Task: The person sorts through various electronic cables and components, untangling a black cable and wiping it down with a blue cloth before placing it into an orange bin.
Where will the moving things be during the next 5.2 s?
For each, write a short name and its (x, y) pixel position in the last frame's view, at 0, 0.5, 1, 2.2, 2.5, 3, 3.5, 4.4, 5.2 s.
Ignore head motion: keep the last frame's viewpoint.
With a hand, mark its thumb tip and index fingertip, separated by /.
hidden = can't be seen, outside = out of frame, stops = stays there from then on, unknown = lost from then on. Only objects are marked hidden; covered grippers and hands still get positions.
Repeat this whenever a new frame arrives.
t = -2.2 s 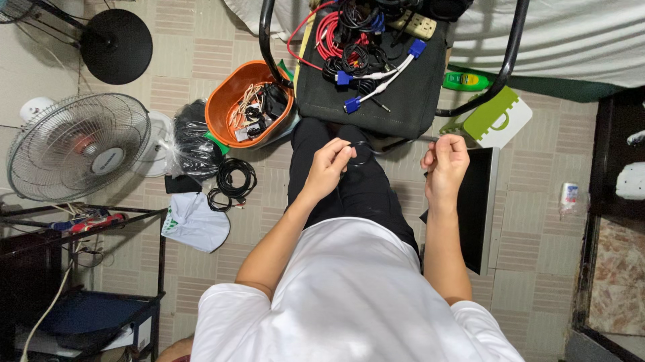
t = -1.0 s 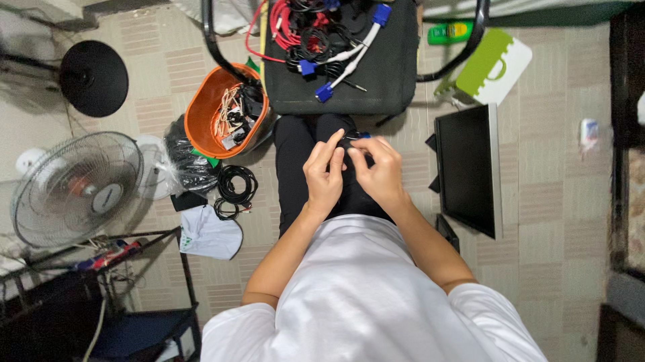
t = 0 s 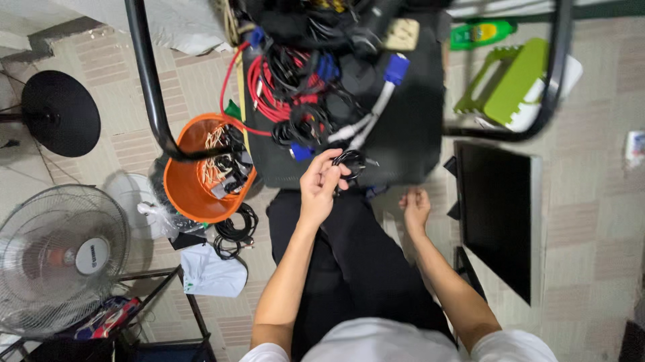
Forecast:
black cable with power adapter: (350, 164) (363, 163) (365, 166) (368, 305) (369, 309) (380, 300) (394, 302) (331, 269) (375, 223)
blue and white cloth: (376, 191) hidden hidden outside outside (447, 347) (434, 335) (598, 305) (369, 276)
left hand: (338, 167)/(340, 151) (354, 169)/(353, 153) (354, 178)/(356, 168) (353, 294)/(357, 256) (366, 296)/(365, 262) (363, 304)/(367, 276) (383, 305)/(398, 299) (330, 231)/(335, 237) (374, 240)/(376, 234)
right hand: (412, 183)/(409, 186) (367, 164)/(367, 166) (366, 170)/(364, 169) (389, 320)/(356, 280) (381, 310)/(372, 292) (434, 278)/(437, 270) (435, 263)/(436, 261) outside/(635, 225) (368, 265)/(355, 254)

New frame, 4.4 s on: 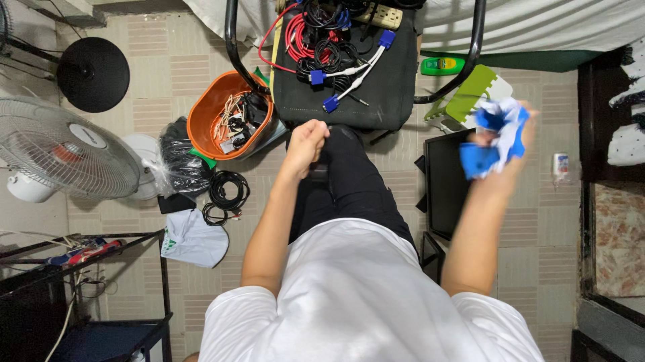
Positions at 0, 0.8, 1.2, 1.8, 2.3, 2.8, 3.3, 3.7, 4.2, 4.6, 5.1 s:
black cable with power adapter: (324, 161) (360, 124) (360, 175) (363, 171) (355, 172) (362, 167) (363, 164) (380, 156) (382, 153) (379, 155) (359, 176)
blue and white cloth: (495, 138) (353, 165) (377, 140) (379, 131) (372, 135) (385, 127) (377, 134) (451, 117) (435, 99) (409, 104) (372, 123)
left hand: (327, 127)/(330, 139) (359, 131)/(360, 131) (354, 145)/(365, 138) (367, 167)/(375, 157) (356, 152)/(359, 167) (359, 155)/(367, 163) (365, 160)/(369, 169) (365, 157)/(367, 169) (373, 158)/(376, 166) (379, 149)/(377, 158) (332, 123)/(335, 116)
right hand: (530, 119)/(519, 113) (352, 165)/(342, 161) (381, 142)/(372, 136) (388, 131)/(376, 128) (384, 134)/(381, 128) (392, 133)/(395, 116) (379, 141)/(383, 129) (445, 126)/(464, 104) (440, 105)/(443, 91) (420, 106)/(415, 96) (377, 132)/(373, 124)

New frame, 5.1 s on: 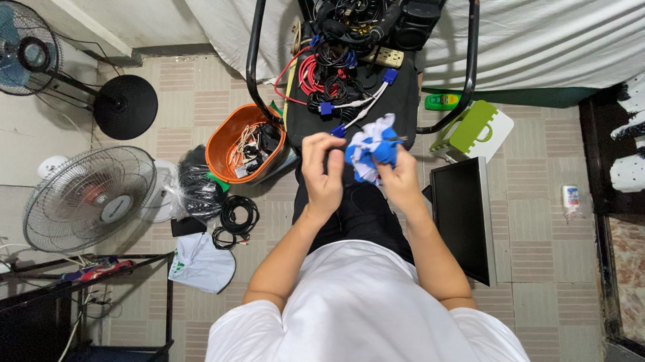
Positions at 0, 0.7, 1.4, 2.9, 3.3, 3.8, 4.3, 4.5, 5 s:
black cable with power adapter: (361, 196) (357, 115) (367, 154) (347, 206) (346, 210) (342, 208) (352, 195) (358, 183) (365, 176)
blue and white cloth: (373, 148) (357, 156) (361, 171) (380, 163) (389, 141) (365, 147) (358, 150) (393, 131) (408, 130)
left hand: (336, 146)/(338, 139) (349, 112)/(358, 116) (365, 138)/(378, 147) (362, 157)/(381, 163) (356, 182)/(358, 196) (352, 180)/(353, 192) (351, 183)/(354, 196) (349, 182)/(342, 197) (349, 179)/(347, 190)
right hand: (377, 156)/(374, 149) (360, 162)/(354, 154) (356, 170)/(351, 171) (383, 160)/(371, 150) (409, 136)/(396, 125) (381, 143)/(368, 142) (366, 145)/(357, 142) (399, 129)/(388, 121) (413, 128)/(404, 119)

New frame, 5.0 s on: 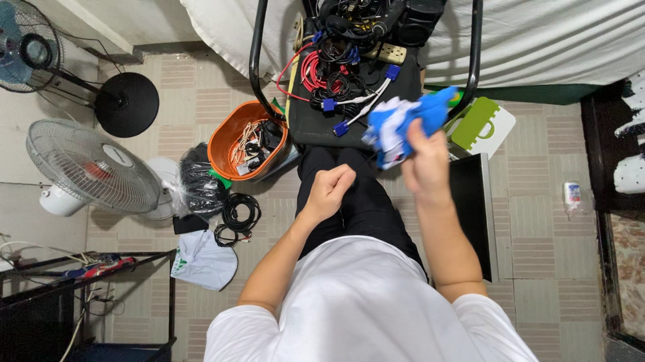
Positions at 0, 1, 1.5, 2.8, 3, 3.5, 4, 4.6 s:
black cable with power adapter: (365, 171) (374, 170) (329, 140) (355, 180) (325, 172) (337, 169) (351, 164) (343, 174)
blue and white cloth: (408, 125) (444, 110) (408, 127) (381, 145) (413, 144) (359, 168) (365, 157) (369, 157)
left hand: (349, 174)/(347, 186) (349, 184)/(348, 194) (315, 134)/(329, 148) (364, 175)/(363, 158) (311, 144)/(335, 148) (320, 147)/(347, 149) (339, 155)/(350, 143) (340, 145)/(346, 147)
right hand: (414, 122)/(404, 113) (459, 103)/(449, 94) (424, 121)/(411, 107) (392, 141)/(379, 133) (432, 144)/(413, 125) (356, 177)/(364, 149) (361, 177)/(356, 155) (367, 171)/(359, 155)

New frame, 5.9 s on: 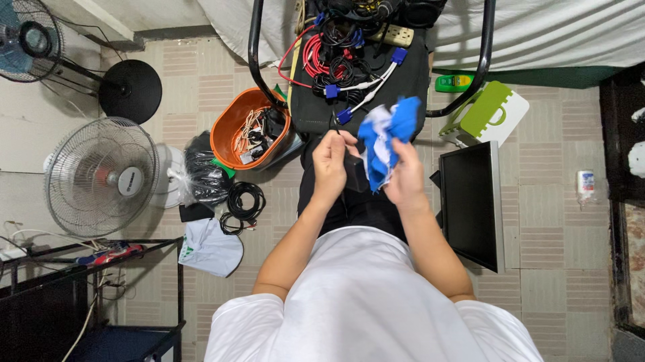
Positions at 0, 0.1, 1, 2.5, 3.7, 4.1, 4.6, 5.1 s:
black cable with power adapter: (352, 169) (349, 165) (336, 147) (277, 192) (335, 187) (323, 160) (344, 170) (336, 162)
blue and white cloth: (387, 139) (389, 138) (354, 162) (369, 151) (390, 99) stops
left hand: (338, 137)/(352, 145) (333, 132)/(348, 138) (311, 125)/(327, 139) (250, 160)/(250, 184) (337, 152)/(351, 157) (305, 138)/(321, 141) (345, 152)/(354, 157) (325, 141)/(339, 138)
right hand: (389, 141)/(384, 129) (400, 147)/(385, 136) (360, 170)/(350, 156) (383, 164)/(371, 153) (356, 137)/(346, 122) (357, 147)/(354, 147) (350, 169)/(352, 162) (353, 160)/(348, 151)

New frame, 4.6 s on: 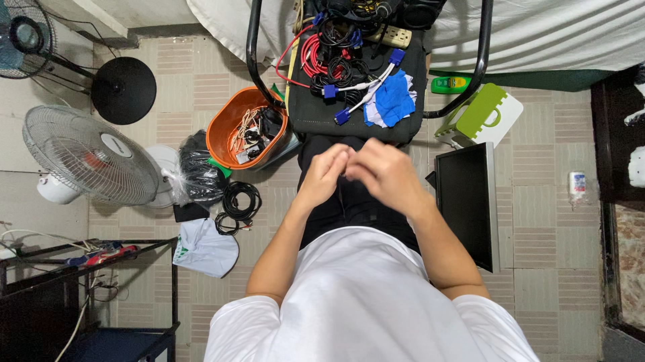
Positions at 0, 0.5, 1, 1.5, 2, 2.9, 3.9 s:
black cable with power adapter: (345, 171) (337, 162) (354, 167) (345, 155) (332, 148) (344, 142) (324, 142)
left hand: (346, 153)/(354, 157) (326, 141)/(340, 138) (347, 155)/(360, 164) (334, 141)/(346, 151) (317, 135)/(329, 145) (327, 140)/(336, 149) (316, 132)/(317, 131)
right hand: (351, 169)/(353, 163) (353, 161)/(349, 152) (364, 150)/(364, 149) (353, 164)/(349, 157) (370, 154)/(368, 148) (353, 147)/(355, 140) (338, 194)/(331, 187)

